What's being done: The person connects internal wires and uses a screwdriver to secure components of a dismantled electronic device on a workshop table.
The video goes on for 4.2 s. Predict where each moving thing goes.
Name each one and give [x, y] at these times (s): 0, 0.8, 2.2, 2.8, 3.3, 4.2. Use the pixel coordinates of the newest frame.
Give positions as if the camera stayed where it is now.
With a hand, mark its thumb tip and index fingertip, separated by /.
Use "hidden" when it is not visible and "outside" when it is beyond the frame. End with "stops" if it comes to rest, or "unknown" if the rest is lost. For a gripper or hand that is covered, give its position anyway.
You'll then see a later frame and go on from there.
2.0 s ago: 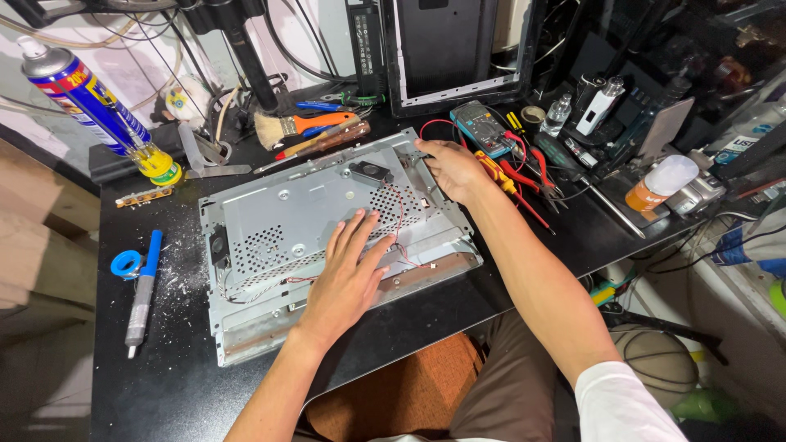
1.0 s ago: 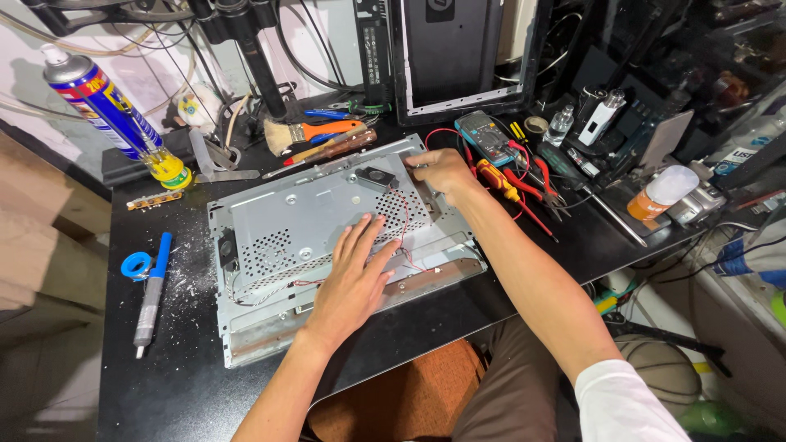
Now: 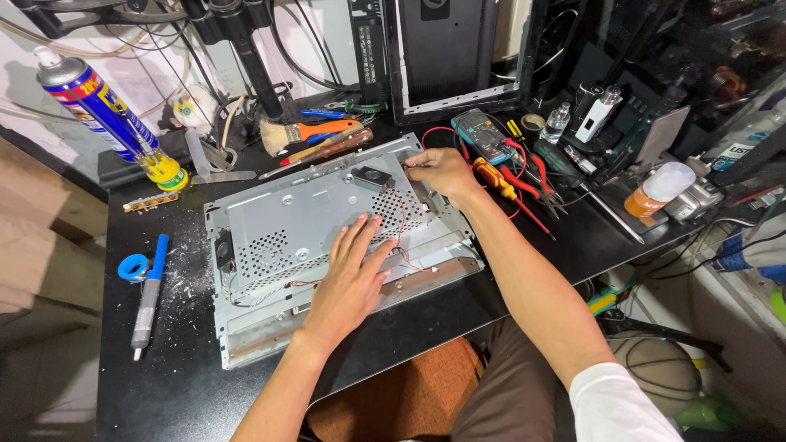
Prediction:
left hand: [388, 275]/[392, 240] [388, 276]/[391, 241] [389, 277]/[393, 247] [389, 280]/[390, 256] [390, 284]/[391, 257] [396, 293]/[389, 258]
right hand: [410, 174]/[408, 163] [409, 171]/[406, 166] [410, 169]/[411, 162] [434, 222]/[421, 203] [432, 219]/[427, 210] [433, 174]/[438, 170]

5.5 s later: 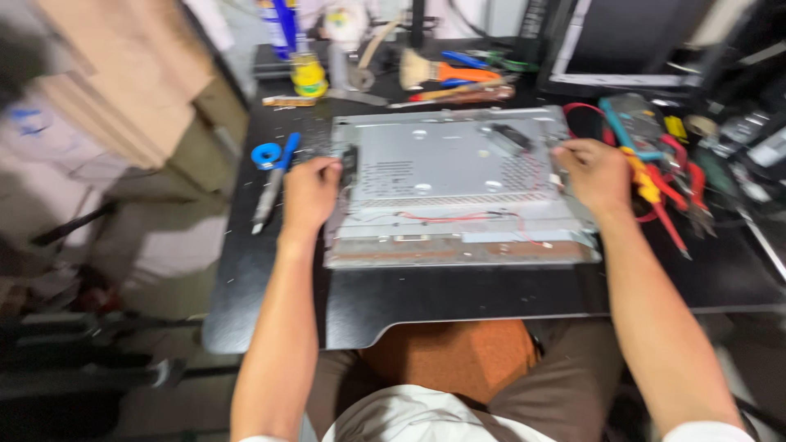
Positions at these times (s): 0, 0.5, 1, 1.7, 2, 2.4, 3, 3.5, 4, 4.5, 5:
left hand: [337, 165]/[336, 159] [345, 162]/[338, 163] [346, 155]/[337, 168] [342, 156]/[338, 165] [343, 154]/[339, 161] [341, 155]/[339, 164] [333, 121]/[330, 109] [358, 117]/[357, 114] [360, 112]/[351, 109] [357, 112]/[353, 110] [363, 110]/[360, 108]
right hand: [559, 152]/[565, 147] [559, 157]/[561, 150] [563, 154]/[561, 151] [563, 153]/[560, 151] [565, 154]/[564, 153] [562, 154]/[561, 153] [571, 119]/[577, 112] [554, 130]/[566, 132] [553, 147]/[562, 150] [554, 147]/[557, 152] [559, 144]/[559, 147]

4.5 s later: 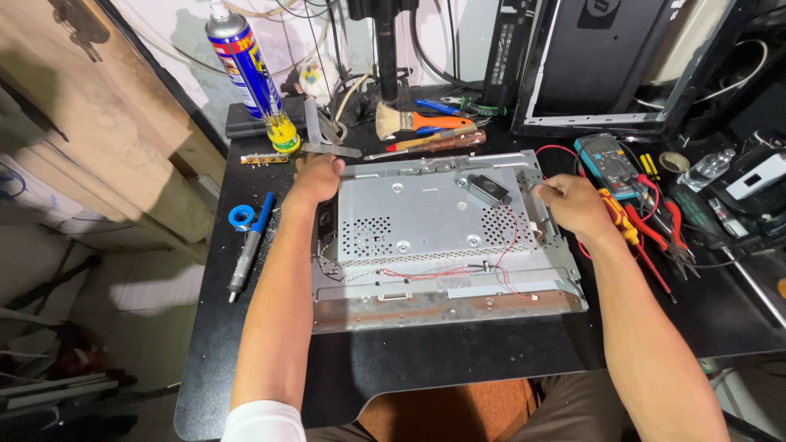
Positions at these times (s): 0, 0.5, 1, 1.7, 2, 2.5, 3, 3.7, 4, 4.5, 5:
left hand: [340, 164]/[336, 161] [345, 162]/[342, 160] [354, 169]/[351, 169] [352, 174]/[350, 176] [352, 175]/[350, 178] [351, 177]/[350, 179] [352, 178]/[352, 178] [347, 176]/[346, 171] [331, 182]/[329, 176] [318, 214]/[320, 206] [318, 214]/[324, 204]
right hand: [536, 190]/[540, 194] [541, 188]/[541, 189] [541, 187]/[546, 197] [543, 194]/[545, 202] [542, 196]/[545, 205] [542, 196]/[543, 204] [542, 197]/[545, 203] [536, 202]/[549, 208] [539, 198]/[555, 189] [541, 194]/[543, 188] [541, 193]/[539, 186]

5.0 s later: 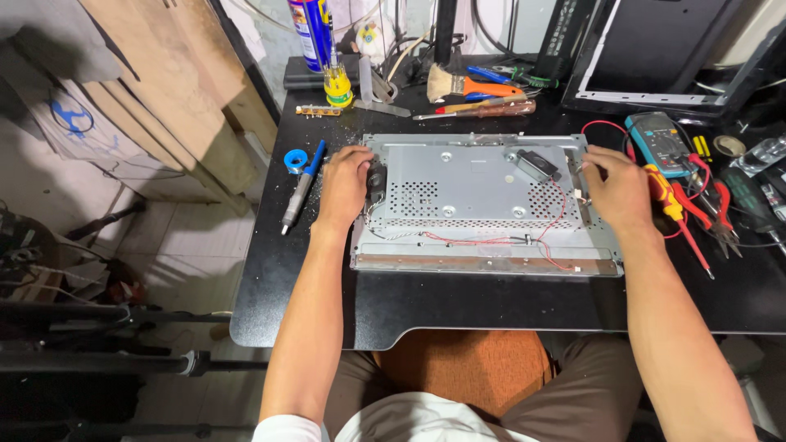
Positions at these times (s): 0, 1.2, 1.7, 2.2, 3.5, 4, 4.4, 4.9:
small black speaker with red wire: [537, 166] [537, 166] [537, 166] [537, 166] [555, 171] [570, 176] [529, 162] [513, 164]
left hand: [365, 164]/[371, 155] [407, 240]/[378, 198] [407, 232]/[377, 199] [418, 229]/[398, 197] [555, 177]/[554, 140] [564, 180]/[572, 155] [525, 170]/[532, 149] [507, 170]/[507, 151]
right hand: [586, 163]/[585, 156] [613, 180]/[621, 195] [618, 189]/[619, 205] [607, 193]/[614, 194] [584, 189]/[589, 164] [567, 195]/[578, 160] [602, 193]/[594, 181] [580, 205]/[583, 191]

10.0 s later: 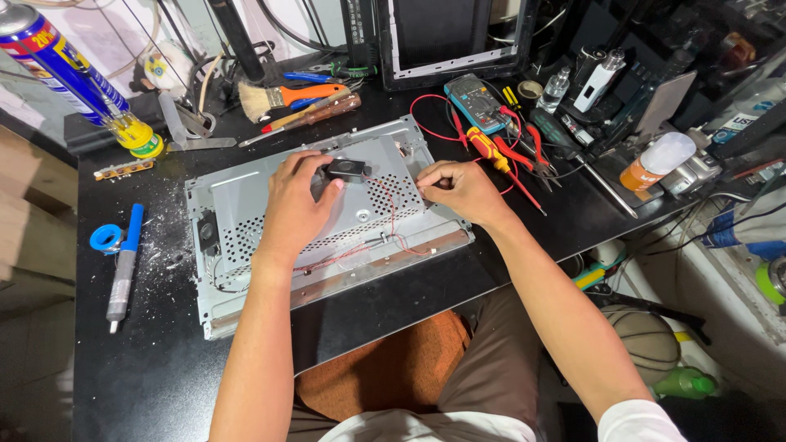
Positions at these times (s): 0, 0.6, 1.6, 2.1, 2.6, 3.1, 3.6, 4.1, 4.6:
right hand: [422, 193]/[419, 187] [422, 191]/[420, 186] [427, 195]/[419, 187] [431, 195]/[417, 188] [433, 195]/[417, 187] [407, 153]/[405, 134] [404, 153]/[410, 144] [405, 147]/[411, 141] [409, 147]/[408, 138]

